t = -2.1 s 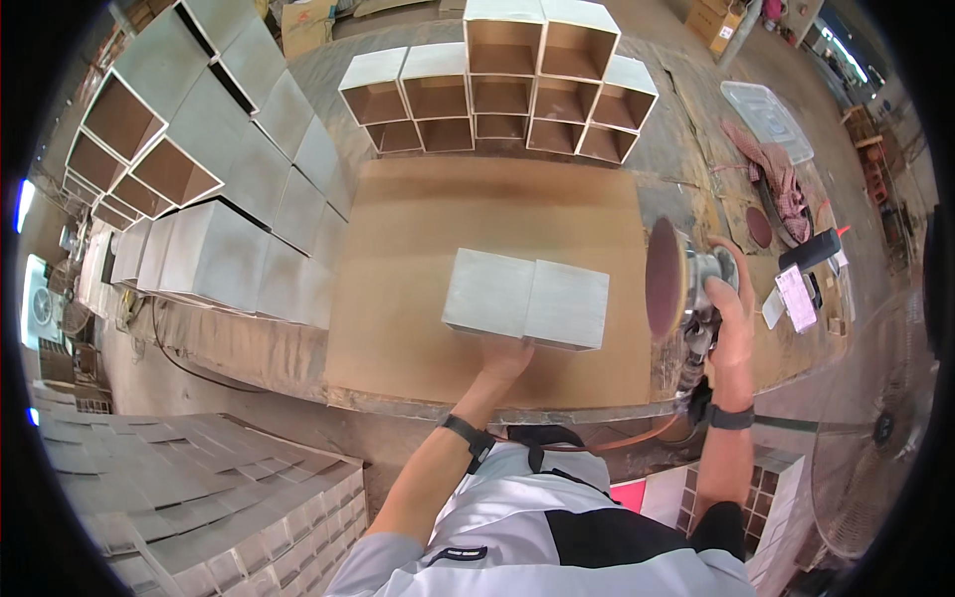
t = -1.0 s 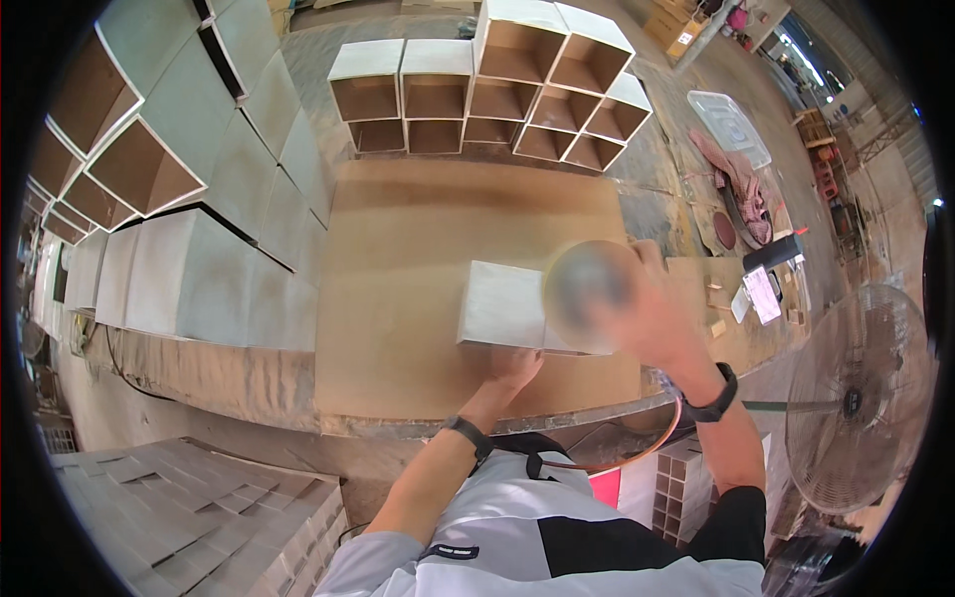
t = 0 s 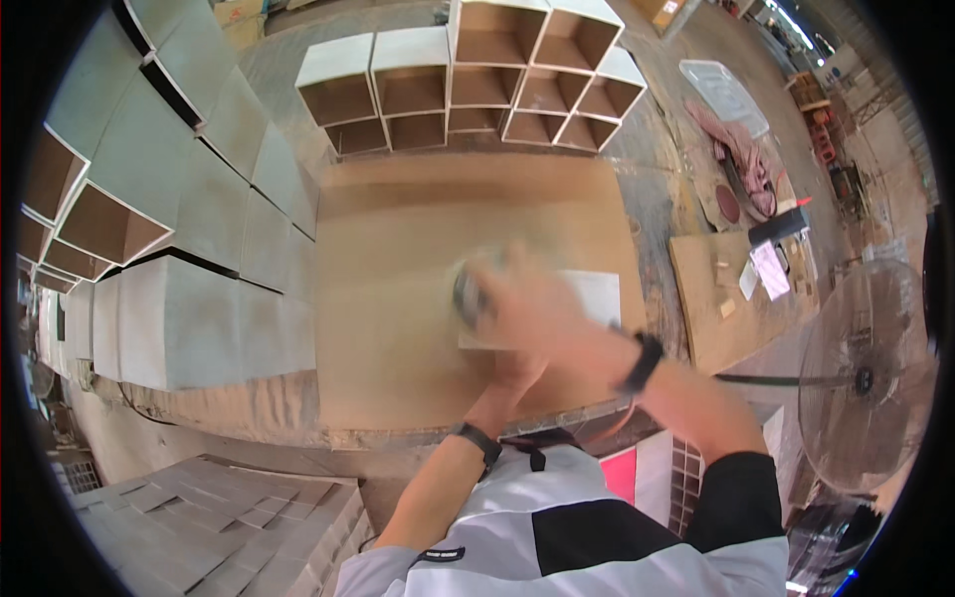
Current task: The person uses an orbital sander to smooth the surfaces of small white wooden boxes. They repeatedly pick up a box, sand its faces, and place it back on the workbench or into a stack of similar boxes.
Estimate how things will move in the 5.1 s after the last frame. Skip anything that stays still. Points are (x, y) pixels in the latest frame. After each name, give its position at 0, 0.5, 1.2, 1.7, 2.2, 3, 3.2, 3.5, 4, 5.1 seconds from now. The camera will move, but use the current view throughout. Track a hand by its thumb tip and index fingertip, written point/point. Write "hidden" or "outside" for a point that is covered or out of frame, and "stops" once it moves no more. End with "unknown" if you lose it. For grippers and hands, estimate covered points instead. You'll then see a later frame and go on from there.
orbital sander: (480, 294) (558, 321) (610, 282) (601, 285) (693, 346) (616, 301) (524, 308) (453, 330) (454, 268) (568, 326)
small white wooden box: (480, 331) (497, 313) (488, 302) (469, 294) (464, 285) (468, 299) (467, 295) (469, 270) (474, 312) (469, 305)
small white wooden box: (591, 298) (587, 296) (563, 314) (549, 307) (559, 302) (545, 341) (547, 345) (562, 341) (552, 350) (538, 345)
left hand: (538, 341)/(536, 315) (545, 344)/(544, 314) (532, 345)/(529, 311) (525, 334)/(517, 313) (527, 326)/(514, 312) (491, 365)/(455, 350) (516, 359)/(502, 337) (518, 343)/(512, 324) (512, 359)/(510, 340) (502, 368)/(502, 342)
right hand: (494, 306)/(488, 264) (572, 316)/(581, 270) (604, 305)/(607, 268) (602, 304)/(602, 275) (708, 349)/(717, 333) (621, 307)/(635, 252) (533, 320)/(540, 261) (468, 336)/(452, 292) (471, 274)/(463, 238) (567, 345)/(573, 305)

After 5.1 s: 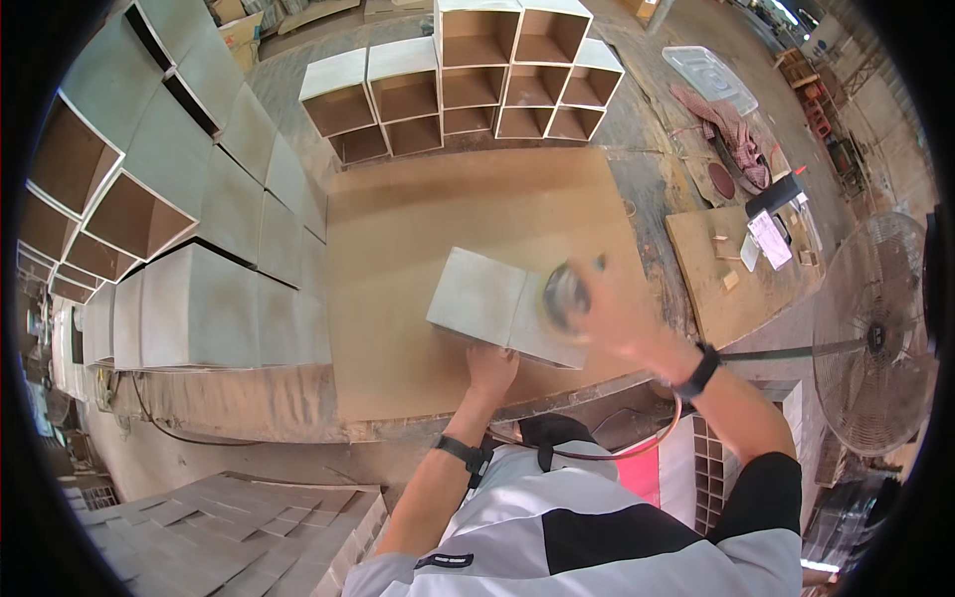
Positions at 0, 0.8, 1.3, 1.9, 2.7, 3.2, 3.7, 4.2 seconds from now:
orbital sander: (569, 298) (698, 308) (697, 343) (699, 331) (702, 293) (486, 296) (439, 301) (482, 252)
small white wooden box: (476, 297) (452, 291) (438, 282) (443, 284) (447, 282) (460, 298) (456, 319) (467, 299)
small white wooden box: (545, 328) (546, 318) (546, 318) (549, 321) (524, 302) (552, 330) (560, 336) (553, 323)
left hand: (512, 354)/(510, 329) (496, 348)/(487, 329) (439, 316)/(443, 310) (574, 372)/(567, 349) (496, 339)/(471, 323) (515, 341)/(507, 318) (524, 342)/(511, 316) (525, 347)/(509, 317)
right hand: (569, 317)/(571, 279) (711, 311)/(723, 296) (721, 343)/(720, 331) (723, 333)/(725, 315) (714, 295)/(726, 264) (499, 307)/(490, 251) (456, 306)/(439, 272) (489, 287)/(481, 244)

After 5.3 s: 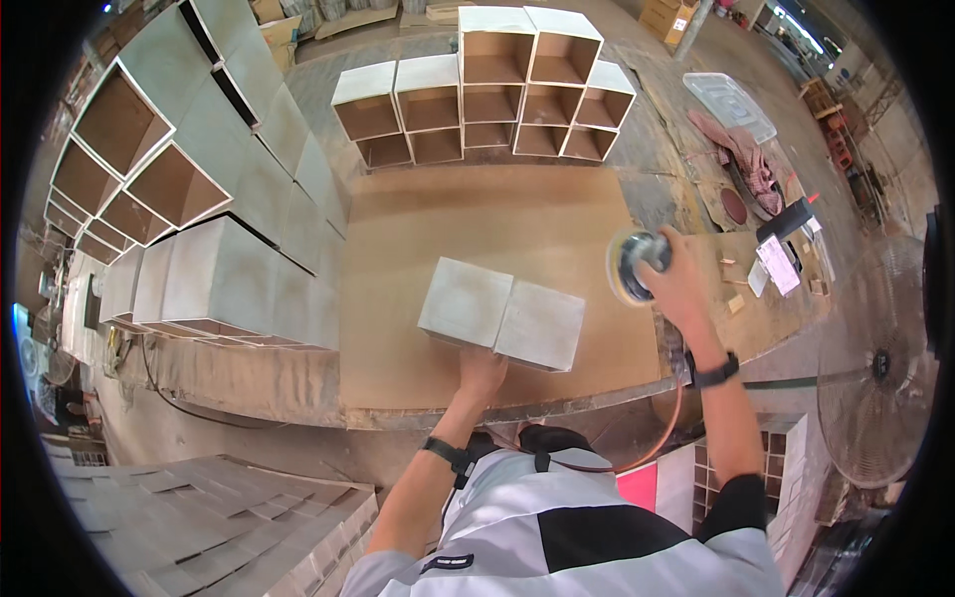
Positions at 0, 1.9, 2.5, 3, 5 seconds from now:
orbital sander: (639, 266) (453, 275) (445, 298) (530, 283) (677, 288)
small white wooden box: (466, 303) (471, 317) (454, 326) (479, 303) (362, 376)
small white wooden box: (540, 325) (555, 345) (561, 349) (557, 344) (456, 375)
left hand: (508, 349)/(502, 329) (516, 344)/(510, 320) (516, 348)/(512, 323) (514, 352)/(511, 327) (422, 389)/(413, 363)
right hand: (646, 262)/(662, 232) (464, 284)/(453, 249) (460, 296)/(451, 264) (528, 309)/(528, 272) (697, 298)/(675, 287)

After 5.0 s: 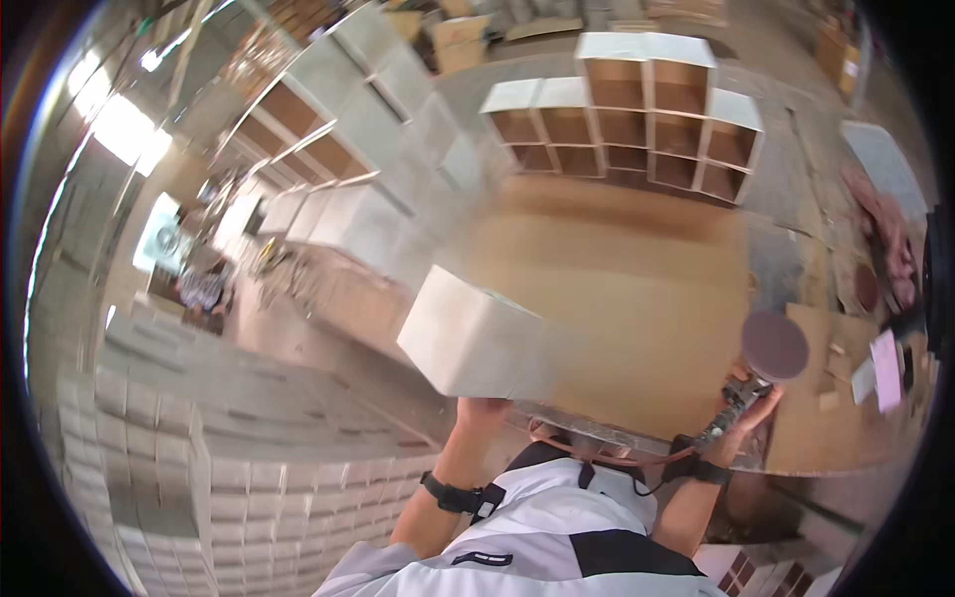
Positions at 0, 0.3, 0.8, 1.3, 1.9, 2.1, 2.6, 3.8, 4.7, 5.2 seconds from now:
orbital sander: (768, 358) (742, 316) (678, 307) (680, 379) (678, 378) (699, 386) (703, 384) (769, 456) (715, 313) (542, 319)
small white wooden box: (448, 331) (356, 395) (207, 252) (253, 202) (250, 205) (250, 205) (250, 205) hidden hidden hidden
small white wooden box: (518, 358) (422, 400) (246, 245) (282, 201) stops
small white wooden box: (613, 72) (613, 72) (613, 72) (613, 72) (613, 72) (613, 72) (613, 72) (607, 76) (581, 325) (562, 328)
small white wooden box: (680, 76) (680, 76) (680, 76) (680, 76) (680, 76) (680, 76) (680, 76) (676, 84) (650, 348) (676, 348)
left hand: (489, 360)/(496, 339) (377, 414)/(392, 395) (232, 272)/(232, 259) (276, 204)/(280, 206) (425, 300)/(357, 279) (435, 282)/(357, 262) (380, 298)/(340, 292) (640, 69)/(637, 79) (622, 371)/(623, 352) (638, 380)/(640, 350)
right hand: (785, 376)/(767, 357) (751, 332)/(733, 318) (700, 320)/(687, 307) (697, 403)/(686, 380) (696, 402)/(681, 378) (714, 406)/(696, 381) (721, 405)/(701, 391) (786, 480)/(783, 459) (716, 317)/(735, 269) (546, 345)/(538, 303)

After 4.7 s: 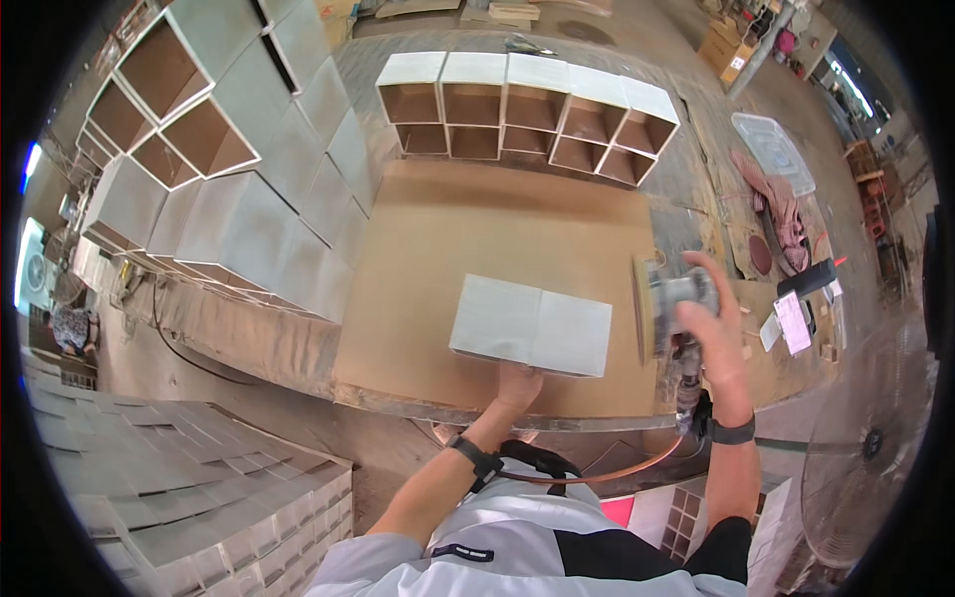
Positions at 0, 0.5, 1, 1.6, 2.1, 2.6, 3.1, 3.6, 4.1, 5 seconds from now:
orbital sander: (675, 303) (474, 323) (507, 257) (590, 300) (559, 345) (582, 303) (565, 310) (539, 340) (685, 345) (566, 299)
small white wooden box: (497, 319) (478, 325) (506, 324) (506, 322) (501, 324) (502, 324) (493, 323) (470, 312) (477, 305) (480, 311)
small white wooden box: (573, 334) (602, 331) (583, 351) (579, 352) (580, 319) (573, 353) (561, 355) (561, 320) (554, 329) (544, 362)
left hand: (541, 359)/(539, 339) (561, 365)/(558, 336) (551, 372)/(547, 343) (548, 368)/(541, 335) (544, 364)/(539, 328) (538, 371)/(537, 332) (536, 374)/(533, 335) (519, 356)/(512, 323) (515, 346)/(507, 318) (495, 373)/(476, 349)
right hand: (684, 308)/(686, 260) (483, 352)/(468, 306) (503, 286)/(502, 247) (595, 310)/(607, 261) (564, 358)/(570, 312) (582, 316)/(593, 285) (562, 326)/(568, 292) (536, 358)/(537, 323) (683, 350)/(711, 329) (572, 310)/(588, 257)

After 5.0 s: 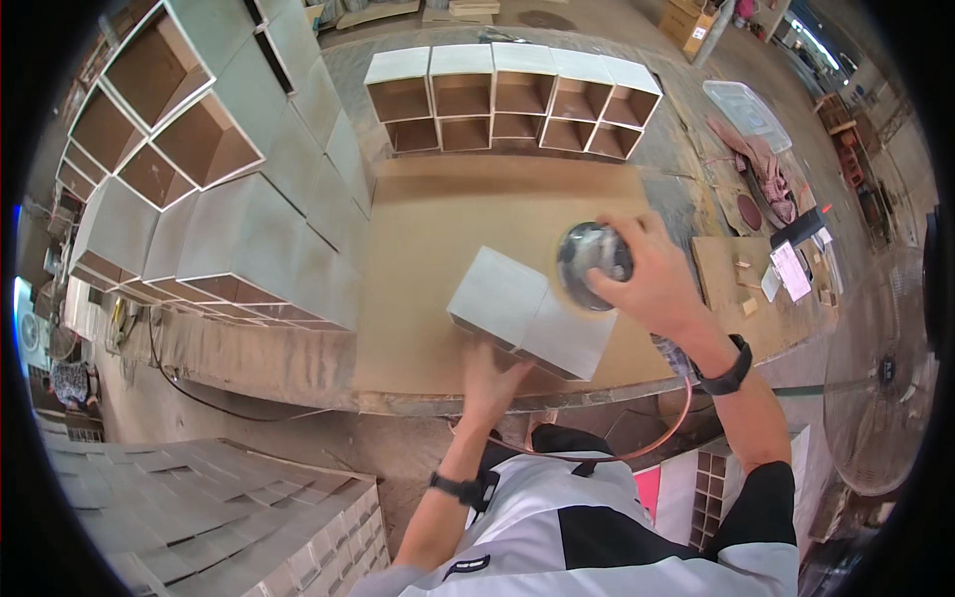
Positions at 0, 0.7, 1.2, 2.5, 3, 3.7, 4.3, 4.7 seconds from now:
orbital sander: (592, 266) (490, 284) (506, 255) (609, 288) (768, 303) (740, 298) stops
small white wooden box: (497, 297) (481, 314) (482, 308) (473, 290) (496, 301) (474, 300) stops
small white wooden box: (569, 337) (574, 358) (558, 350) (541, 329) (573, 313) (572, 312) (560, 321) (539, 301)
left hand: (521, 356)/(497, 335) (526, 357)/(528, 337) (523, 358)/(524, 340) (512, 342)/(510, 332) (554, 357)/(536, 337) (486, 356)/(488, 357) (596, 352)/(590, 329) (587, 348)/(572, 354)
right hand: (600, 276)/(607, 223) (498, 300)/(492, 266) (506, 286)/(503, 258) (613, 291)/(616, 273) (783, 315)/(770, 299) (755, 311)/(739, 296) (770, 307)/(746, 288) (767, 305)/(738, 291)

